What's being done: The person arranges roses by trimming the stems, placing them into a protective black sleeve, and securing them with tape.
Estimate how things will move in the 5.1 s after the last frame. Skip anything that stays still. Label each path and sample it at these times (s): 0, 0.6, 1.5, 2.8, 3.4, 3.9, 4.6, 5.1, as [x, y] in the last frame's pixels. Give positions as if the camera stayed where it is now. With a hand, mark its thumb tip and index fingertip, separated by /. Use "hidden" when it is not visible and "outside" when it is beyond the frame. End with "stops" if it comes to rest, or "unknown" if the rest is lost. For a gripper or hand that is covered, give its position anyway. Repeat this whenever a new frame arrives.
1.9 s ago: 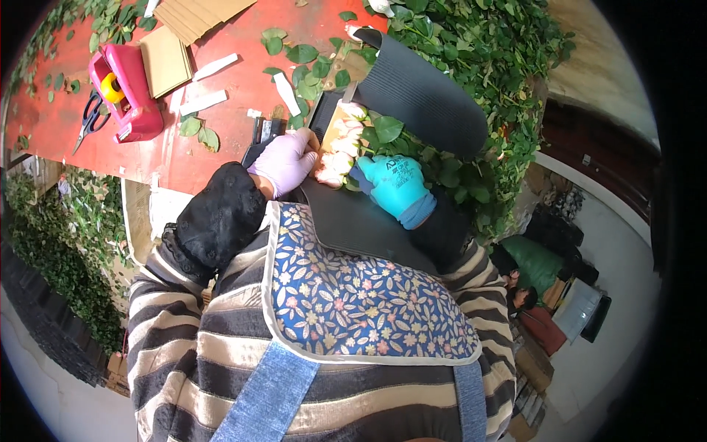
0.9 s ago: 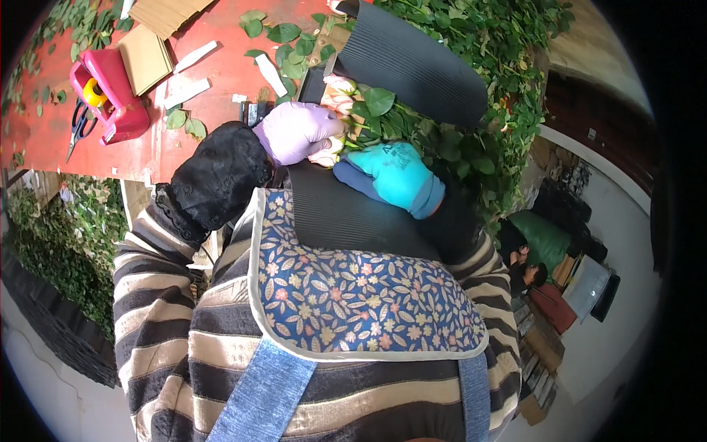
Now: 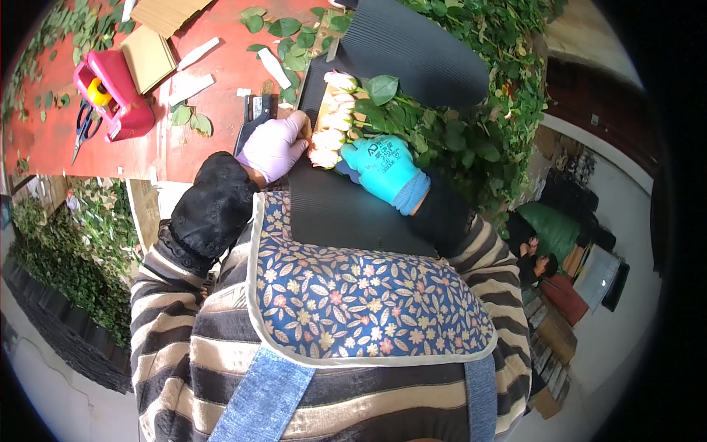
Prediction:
left hand: [303, 141]/[301, 131] [328, 155]/[339, 120] [322, 138]/[323, 125] [329, 138]/[339, 129] [337, 154]/[346, 134] [333, 144]/[345, 134] [333, 146]/[343, 135] [337, 142]/[356, 121]
right hand: [344, 166]/[356, 162] [347, 159]/[350, 148] [356, 147]/[361, 146] [360, 135]/[360, 130] [368, 117]/[368, 105] [365, 127]/[368, 110] [366, 122]/[371, 119] [368, 123]/[372, 123]

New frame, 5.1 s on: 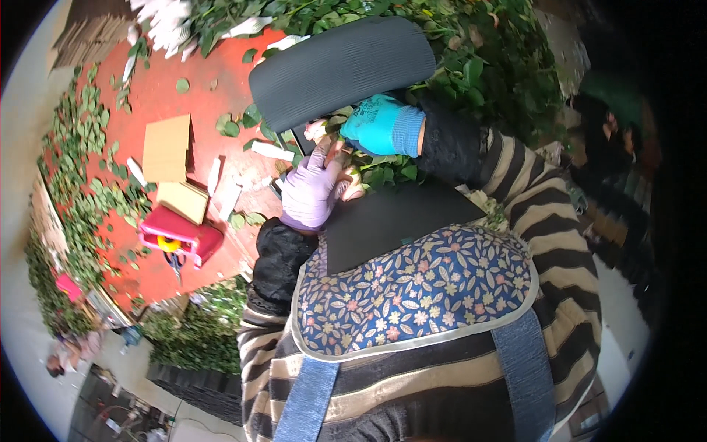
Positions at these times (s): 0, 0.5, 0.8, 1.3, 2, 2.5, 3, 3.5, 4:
row of pink roses: [347, 155] [348, 158] [346, 157] [353, 155] [349, 154] [356, 147] [353, 148] [358, 147] [364, 145]
left hand: [344, 178]/[345, 155] [347, 181]/[343, 164] [344, 180]/[339, 152] [348, 177]/[333, 134] [302, 172]/[303, 153] [349, 177]/[348, 160] [337, 178]/[344, 161] [325, 165]/[322, 134] [308, 166]/[306, 141]
right hand: [364, 140]/[368, 136] [353, 124]/[333, 112] [354, 124]/[333, 111] [377, 135]/[366, 116] [366, 135]/[354, 120] [366, 132]/[348, 120] [367, 129]/[356, 122] [380, 125]/[360, 114] [378, 131]/[361, 114]

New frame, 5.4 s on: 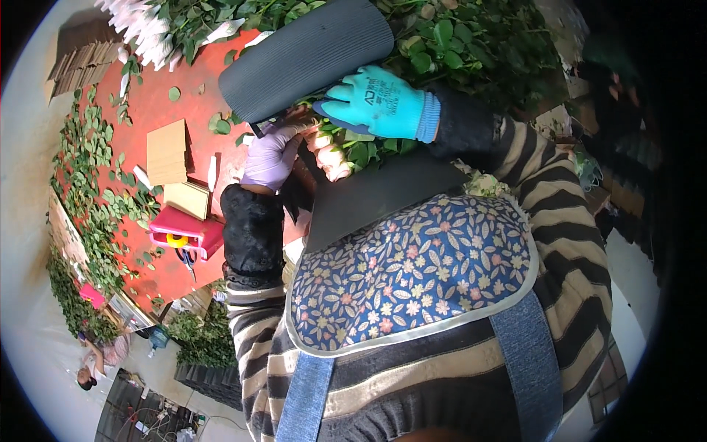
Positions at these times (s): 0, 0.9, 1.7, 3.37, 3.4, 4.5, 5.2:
row of pink roses: [342, 144] [349, 125] hidden hidden hidden hidden hidden
black corrugated wrapping sheet: [306, 61] [273, 35] [345, 143] [371, 126] [363, 132] [341, 114] [365, 143]
brown cardboard piece: [186, 198] [186, 198] [186, 198] [333, 135] [333, 136] [319, 124] [338, 146]
left hand: [296, 138]/[309, 126] [312, 138]/[314, 120] [215, 169]/[191, 170] [340, 144]/[334, 149] [339, 144]/[332, 150] [313, 130]/[297, 113] [339, 164]/[307, 121]
right hand: [347, 116]/[324, 104] outside [356, 142]/[326, 124] [393, 140]/[378, 111] [380, 144]/[359, 114] [377, 166]/[347, 147] [291, 4]/[285, 1]

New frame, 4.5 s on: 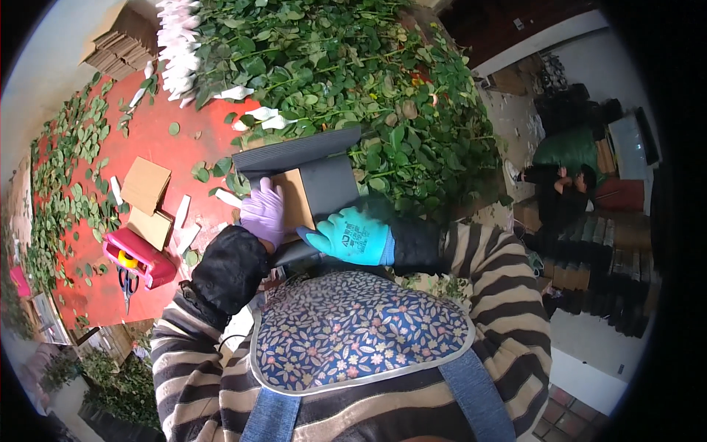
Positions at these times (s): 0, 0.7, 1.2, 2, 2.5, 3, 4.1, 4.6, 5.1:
black corrugated wrapping sheet: [317, 197] [331, 223] stops
brown cardboard piece: [291, 202] [305, 231] [300, 241] [316, 239] [313, 233] [313, 240] [311, 236] [316, 243] [318, 255]
bunch of roses with net-covered buds: hidden [302, 98] [348, 35] [300, 56] [611, 131] [315, 48] [615, 216] [288, 31] [273, 24]
left hand: [282, 208]/[275, 188] [297, 244]/[282, 197] [301, 266]/[280, 210] [312, 263]/[294, 212] [310, 258]/[292, 224] [308, 263]/[292, 228] [309, 262]/[292, 225] [312, 263]/[296, 226] [312, 266]/[297, 235]
right hand: [333, 250]/[311, 229] [302, 89]/[298, 84] [349, 48]/[340, 34] [316, 64]/[300, 51] [615, 139]/[613, 125] [329, 54]/[318, 42] [616, 218]/[620, 199] [294, 24]/[287, 23] [293, 14]/[283, 12]

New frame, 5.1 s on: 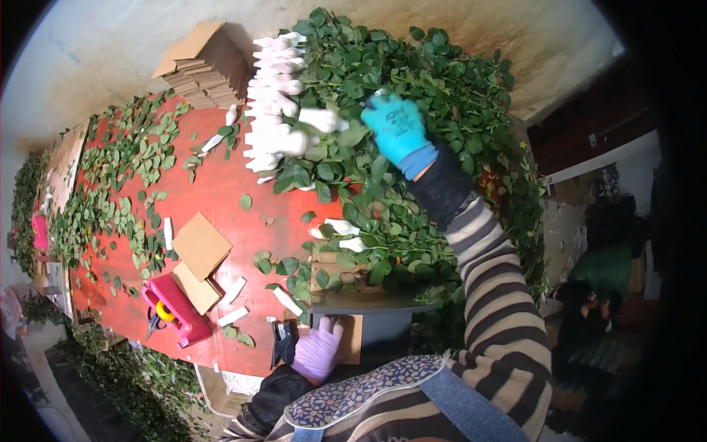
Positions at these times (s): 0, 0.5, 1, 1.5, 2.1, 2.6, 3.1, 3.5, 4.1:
bunch of roses with net-covered buds: [359, 126] [339, 108] [344, 108] [349, 149] [352, 153] [493, 125] [538, 82] [365, 69] [439, 132]
right hand: [379, 122]/[371, 116] [350, 111]/[343, 99] [356, 107]/[349, 101] [370, 138]/[348, 118] [368, 146]/[350, 134] [512, 112]/[499, 96] [537, 89]/[541, 64] [372, 70]/[363, 46] [462, 133]/[450, 119]

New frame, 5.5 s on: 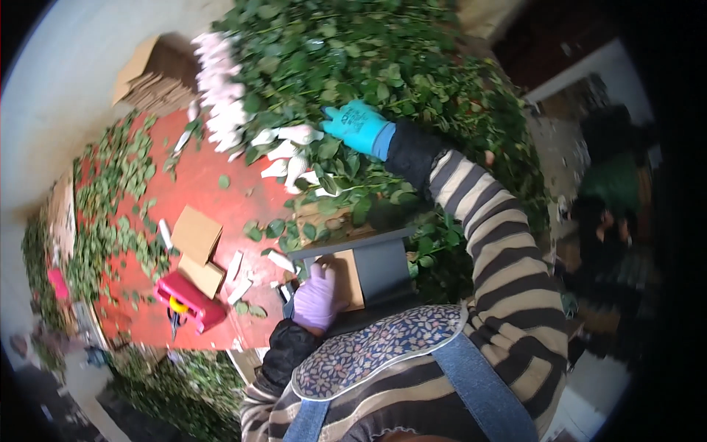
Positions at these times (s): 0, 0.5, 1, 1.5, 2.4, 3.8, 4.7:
bunch of roses with net-covered buds: [335, 151] [333, 106] [580, 76] [593, 127] [361, 184] [357, 169] [372, 138]
white foam net bud sleeves: hidden hidden hidden hidden [310, 192] [216, 205] hidden
left hand: [343, 300]/[330, 270] [345, 294]/[335, 269] [343, 293]/[331, 263] [337, 286]/[325, 256] [284, 204]/[287, 210] [188, 207]/[185, 190] [209, 312]/[207, 313]
right hand: [342, 129]/[326, 124] [360, 83]/[345, 80] [603, 100]/[609, 85] [606, 119]/[614, 103] [382, 156]/[353, 146] [386, 151]/[370, 139] [406, 128]/[387, 115]

